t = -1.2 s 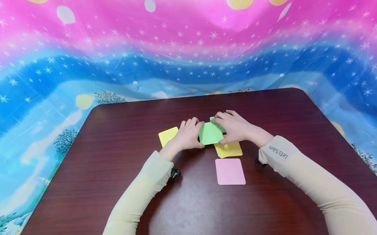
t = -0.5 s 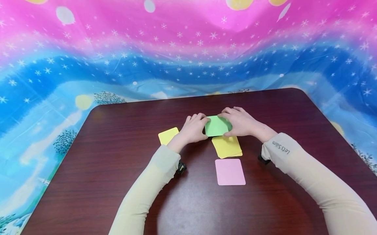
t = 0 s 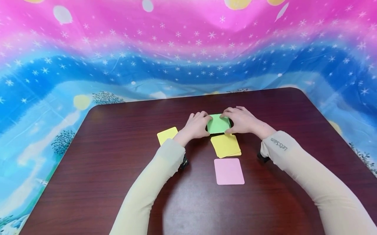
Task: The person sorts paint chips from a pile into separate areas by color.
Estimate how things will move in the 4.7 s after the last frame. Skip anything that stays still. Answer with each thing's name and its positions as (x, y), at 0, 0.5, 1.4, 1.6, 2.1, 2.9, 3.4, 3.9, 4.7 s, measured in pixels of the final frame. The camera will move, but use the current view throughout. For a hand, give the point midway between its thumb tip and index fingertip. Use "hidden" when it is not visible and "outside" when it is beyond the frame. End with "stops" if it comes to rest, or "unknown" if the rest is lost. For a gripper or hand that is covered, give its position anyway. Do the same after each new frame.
left hand: (213, 126) (214, 125) (214, 127) (210, 128) (198, 130) (176, 134) (166, 142) (166, 143) (169, 140)
right hand: (225, 126) (227, 126) (226, 127) (224, 126) (214, 128) (194, 135) (187, 137) (181, 138) (183, 136)

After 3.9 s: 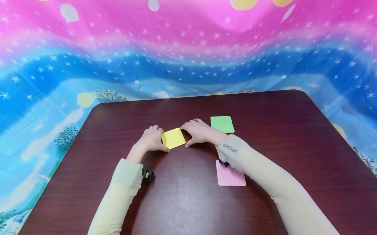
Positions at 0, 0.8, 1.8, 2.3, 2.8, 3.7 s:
yellow paint chip: (173, 138) (177, 137) (195, 135) (207, 137) (217, 139) (228, 143)
left hand: (168, 143) (171, 140) (190, 137) (201, 139) (211, 140) (223, 144)
right hand: (184, 138) (185, 136) (205, 135) (216, 138) (227, 140) (239, 149)

